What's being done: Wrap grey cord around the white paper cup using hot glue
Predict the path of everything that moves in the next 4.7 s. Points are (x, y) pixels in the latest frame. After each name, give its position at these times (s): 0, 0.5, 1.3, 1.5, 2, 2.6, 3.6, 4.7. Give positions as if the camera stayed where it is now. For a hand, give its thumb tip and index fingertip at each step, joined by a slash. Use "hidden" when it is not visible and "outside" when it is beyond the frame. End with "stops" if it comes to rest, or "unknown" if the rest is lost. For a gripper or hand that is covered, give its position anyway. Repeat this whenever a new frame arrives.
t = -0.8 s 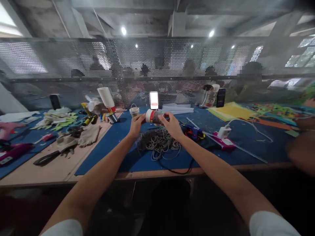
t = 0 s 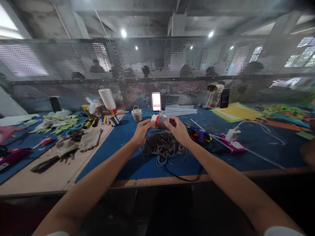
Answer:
blue hot glue gun: (199, 135) (199, 135) (199, 135) (199, 135) (199, 135) (199, 135) (199, 135) (196, 113)
right hand: (166, 122)/(168, 120) (171, 120)/(166, 117) (168, 123)/(168, 123) (167, 126)/(166, 126) (189, 120)/(186, 120) (201, 130)/(201, 130) (198, 133)/(206, 141) (197, 120)/(192, 124)

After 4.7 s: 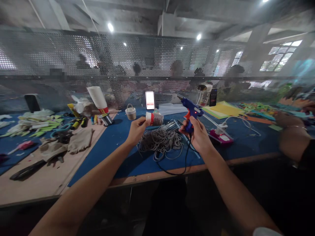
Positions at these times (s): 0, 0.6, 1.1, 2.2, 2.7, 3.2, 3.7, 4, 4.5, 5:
blue hot glue gun: (191, 109) (171, 109) (169, 117) (168, 119) (167, 119) (167, 119) (167, 120) (167, 120) (169, 119) (170, 118)
right hand: (192, 116)/(187, 120) (170, 117)/(170, 118) (167, 122)/(169, 124) (166, 125)/(167, 123) (166, 125)/(167, 125) (166, 125)/(167, 125) (166, 126)/(167, 127) (166, 126)/(167, 127) (166, 125)/(168, 126) (167, 124)/(168, 124)

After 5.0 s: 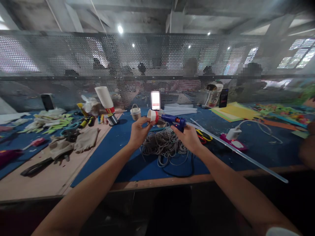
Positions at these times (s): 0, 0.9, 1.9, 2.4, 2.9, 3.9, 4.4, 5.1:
blue hot glue gun: (176, 121) (177, 120) (177, 119) (177, 118) (189, 127) (198, 127) (202, 128) (203, 132)
left hand: (155, 122)/(154, 122) (156, 123)/(154, 126) (154, 120)/(154, 122) (151, 118)/(152, 118) (149, 117)/(149, 118) (149, 118)/(149, 118) (151, 119)/(151, 119) (151, 119)/(152, 119)
right hand: (172, 127)/(173, 127) (173, 126)/(175, 131) (172, 126)/(173, 129) (172, 126)/(173, 127) (185, 128)/(182, 134) (192, 127)/(192, 132) (195, 135)/(199, 138) (198, 135)/(203, 141)

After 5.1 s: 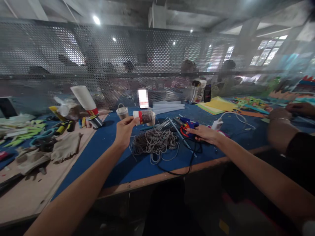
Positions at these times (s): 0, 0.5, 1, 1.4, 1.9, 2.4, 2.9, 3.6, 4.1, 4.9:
white paper cup with red band: (143, 117) (143, 117) (143, 117) (146, 117) (147, 118) (151, 121) (152, 122) (152, 124) stops
left hand: (139, 118)/(140, 119) (140, 119)/(140, 118) (140, 119)/(141, 119) (142, 120)/(144, 121) (144, 121)/(145, 122) (148, 124)/(148, 126) (149, 125)/(149, 128) (150, 127)/(150, 129) stops
right hand: (186, 130)/(191, 135) (185, 131)/(193, 140) (188, 131)/(199, 138) (161, 120)/(160, 115) (159, 117)/(159, 117) (160, 110)/(160, 110) (160, 109)/(161, 109) (160, 111)/(160, 111) (160, 112)/(160, 112) (159, 114)/(159, 114)

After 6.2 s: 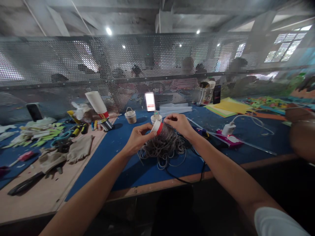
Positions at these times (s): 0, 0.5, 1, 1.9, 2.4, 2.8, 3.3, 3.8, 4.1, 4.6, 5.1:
left hand: (158, 134)/(157, 133) (159, 134)/(159, 134) (159, 134)/(159, 130) (155, 127)/(156, 129) (156, 130)/(157, 130) (157, 131)/(158, 131) (158, 131)/(158, 130) (159, 132)/(159, 131) (159, 132)/(159, 130) (158, 131)/(158, 128) (155, 128)/(156, 125)

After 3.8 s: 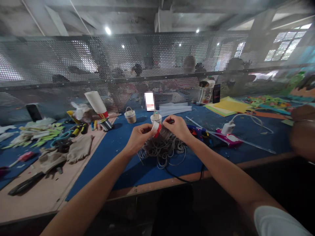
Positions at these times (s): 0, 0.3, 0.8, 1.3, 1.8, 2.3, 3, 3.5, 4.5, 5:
white paper cup with red band: (158, 131) (159, 132) (159, 129) (158, 127) (155, 127) (152, 123) stops
blue hot glue gun: (198, 132) (198, 132) (198, 132) (198, 132) (198, 132) (198, 132) (198, 132) (194, 140) (192, 138) (169, 117)
left hand: (159, 131)/(158, 130) (159, 132)/(159, 130) (158, 131)/(158, 128) (154, 128)/(155, 124) (152, 125)/(154, 124) (149, 123)/(151, 122) stops
right hand: (164, 123)/(165, 124) (164, 124)/(164, 125) (165, 119)/(163, 122) (163, 122)/(163, 121) (165, 122)/(164, 119) (161, 129)/(159, 127) (202, 132)/(204, 134) (197, 132)/(204, 142) (203, 127)/(200, 130) (172, 119)/(171, 119)

